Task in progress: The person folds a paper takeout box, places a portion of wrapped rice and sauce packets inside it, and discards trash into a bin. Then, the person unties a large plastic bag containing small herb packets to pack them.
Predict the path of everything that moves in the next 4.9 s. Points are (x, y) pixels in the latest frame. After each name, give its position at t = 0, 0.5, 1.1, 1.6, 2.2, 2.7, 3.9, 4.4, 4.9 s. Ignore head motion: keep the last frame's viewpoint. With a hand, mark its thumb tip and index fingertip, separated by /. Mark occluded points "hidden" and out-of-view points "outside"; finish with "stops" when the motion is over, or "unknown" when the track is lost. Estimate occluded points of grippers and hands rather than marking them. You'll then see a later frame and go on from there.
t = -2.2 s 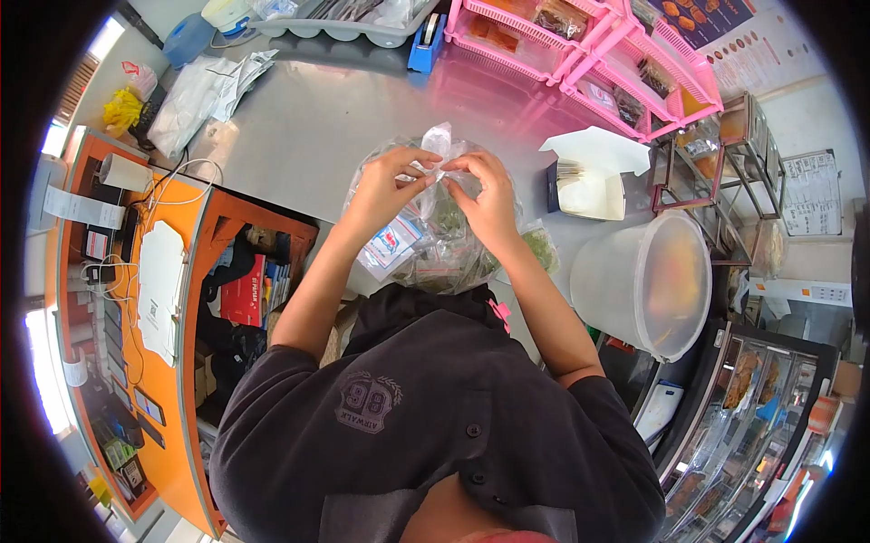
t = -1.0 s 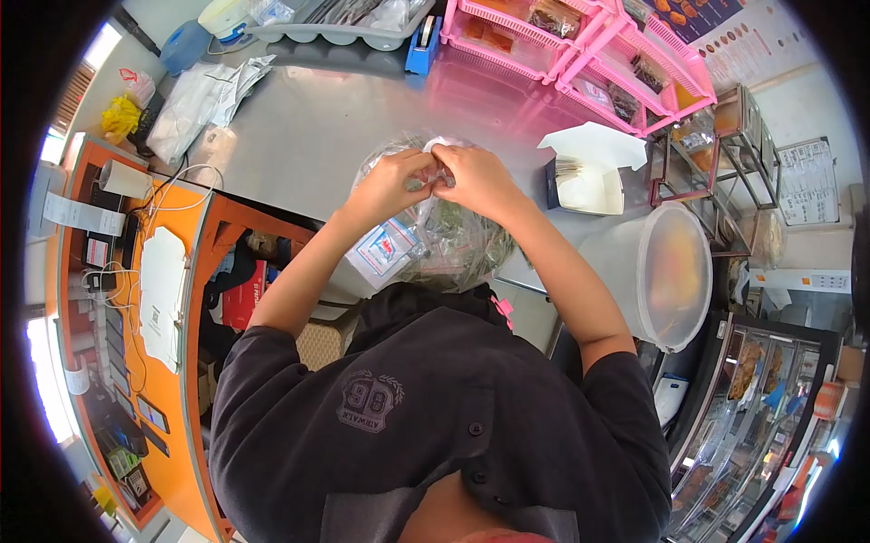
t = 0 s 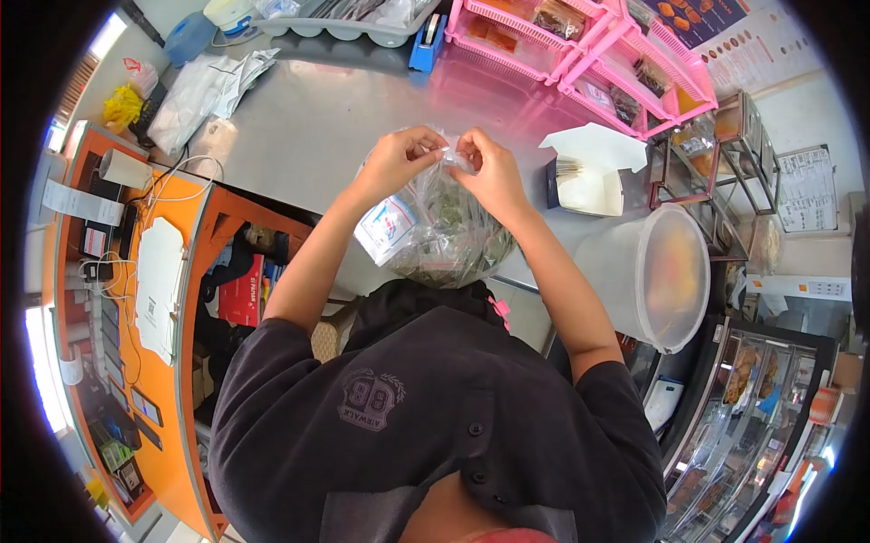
large clear plastic bag of herb packets: (442, 224) (435, 220) (429, 217) (425, 222) (429, 223) (425, 223) (432, 215) (430, 215) (416, 226)
left hand: (438, 156)/(439, 147) (439, 151)/(437, 156) (446, 142)/(441, 139) (432, 159)/(437, 140) (451, 181)/(447, 168) (453, 176)/(449, 159) (442, 189)/(445, 169) (446, 205)/(450, 184) (445, 197)/(445, 185)
right hand: (450, 169)/(461, 153) (458, 170)/(466, 157) (454, 163)/(463, 151) (460, 168)/(470, 159) (464, 177)/(468, 169) (464, 179)/(468, 169) (453, 191)/(463, 185) (450, 194)/(464, 191) (455, 182)/(473, 177)

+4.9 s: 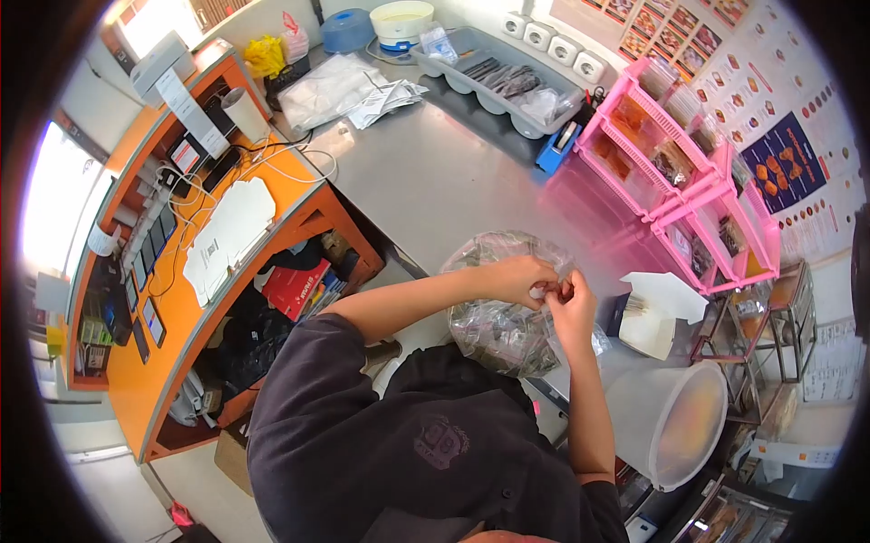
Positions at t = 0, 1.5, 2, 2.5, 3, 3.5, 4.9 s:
left hand: (539, 301)/(544, 291) (554, 255)/(557, 248) (541, 270)/(551, 269) (554, 249)/(561, 245) (541, 249)/(553, 243) (550, 251)/(551, 250) (555, 286)/(562, 267)
right hand: (551, 291)/(567, 293) (569, 272)/(573, 273) (554, 286)/(554, 285) (548, 283)/(562, 276) (544, 281)/(555, 276) (560, 270)/(572, 266) (571, 266)/(572, 261)

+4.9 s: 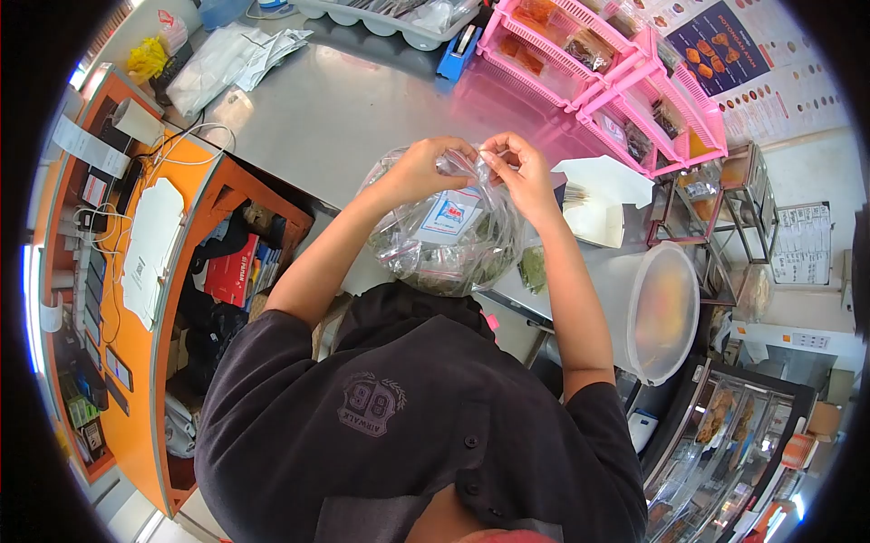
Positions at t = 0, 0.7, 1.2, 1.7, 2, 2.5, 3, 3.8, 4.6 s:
large clear plastic bag of herb packets: (443, 231) (446, 230) (447, 227) (445, 223) (446, 226) (446, 220) (445, 228) (465, 207) (463, 214)
left hand: (471, 184)/(475, 162) (465, 171)/(467, 159) (464, 177)/(465, 162) (455, 159)/(455, 150) (470, 161)/(468, 147) (446, 166)/(426, 165) (468, 160)/(475, 144) (427, 90)/(428, 80) (420, 144)/(409, 127)
right hand: (484, 157)/(484, 153) (480, 181)/(485, 160) (476, 163)/(483, 154) (481, 151)/(474, 141) (497, 131)/(493, 130) (540, 132)/(530, 133) (476, 184)/(486, 171) (576, 183)/(584, 186) (529, 267)/(559, 255)

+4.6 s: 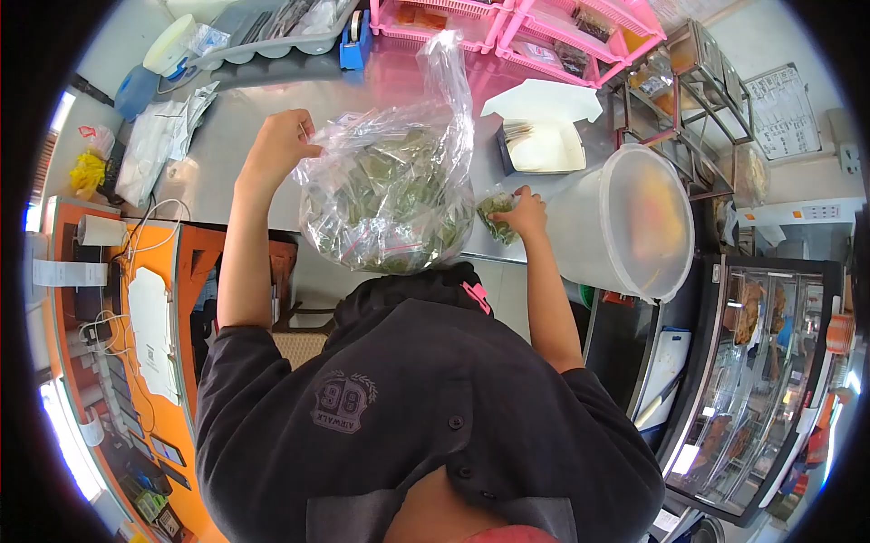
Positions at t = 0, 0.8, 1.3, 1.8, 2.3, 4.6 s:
large clear plastic bag of herb packets: (387, 193) (381, 193) (369, 188) (351, 201) (356, 194) (743, 274)
small green herb packet: (498, 217) (499, 225) (510, 194) (308, 123) (355, 189) hidden
left hand: (320, 146)/(305, 136) (305, 105)/(296, 90) (226, 102)/(245, 89) (205, 103)/(256, 77) (194, 102)/(242, 74) unknown
right hand: (492, 218)/(521, 195) (498, 224)/(517, 203) (505, 198)/(517, 182) (331, 118)/(319, 97) (503, 87)/(493, 62) (854, 271)/(847, 244)

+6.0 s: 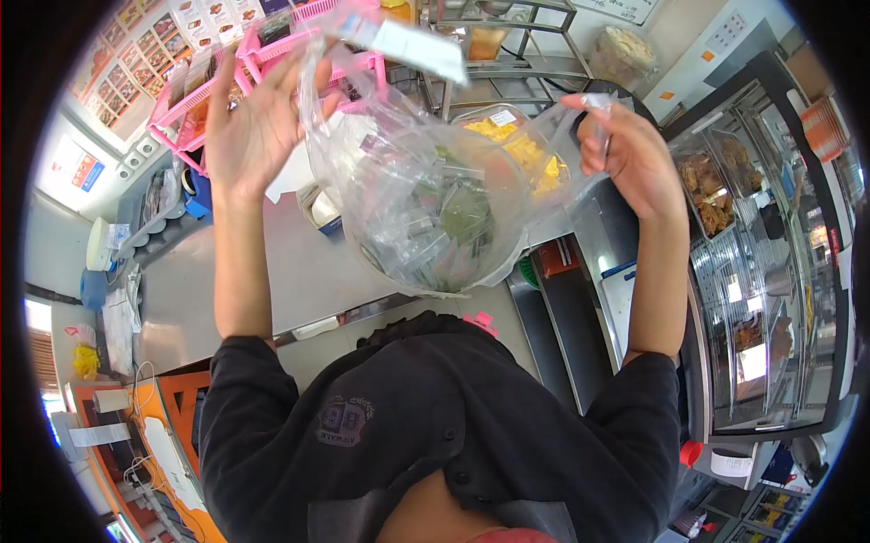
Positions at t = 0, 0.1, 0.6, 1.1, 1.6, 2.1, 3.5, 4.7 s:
large clear plastic bag of herb packets: (428, 206) (429, 207) (420, 180) (410, 183) (416, 187) (446, 205) (434, 186) (364, 253)
translucent plastic bucket: (435, 217) (435, 217) (435, 217) (435, 217) (435, 217) (435, 217) (448, 225) (458, 230)
left hand: (224, 62)/(318, 37) (237, 78)/(324, 56) (223, 83)/(291, 56) (205, 201)/(264, 150) (411, 83)/(402, 22) (519, 124)/(521, 104) outside (337, 205)/(320, 94)
right hand: (601, 109)/(566, 103) (586, 120)/(554, 116) (576, 96)/(562, 81) (583, 199)/(564, 181) (536, 84)/(517, 67) (546, 132)/(563, 112) (474, 223)/(518, 140) (496, 131)/(487, 126)

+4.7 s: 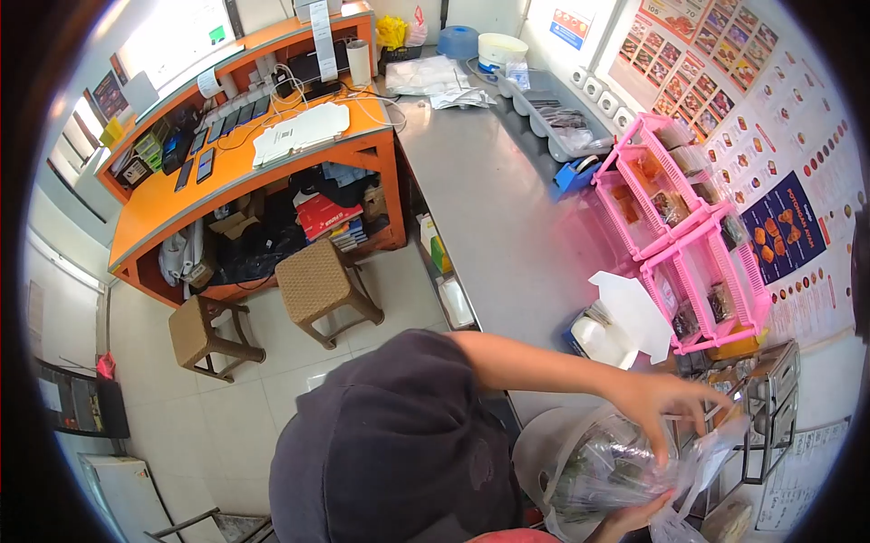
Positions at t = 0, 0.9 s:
large clear plastic bag of herb packets: (618, 468) (595, 467)
left hand: (664, 463)/(723, 406) (619, 424)/(632, 403)
right hand: (672, 490)/(673, 476) (602, 455)/(603, 444)

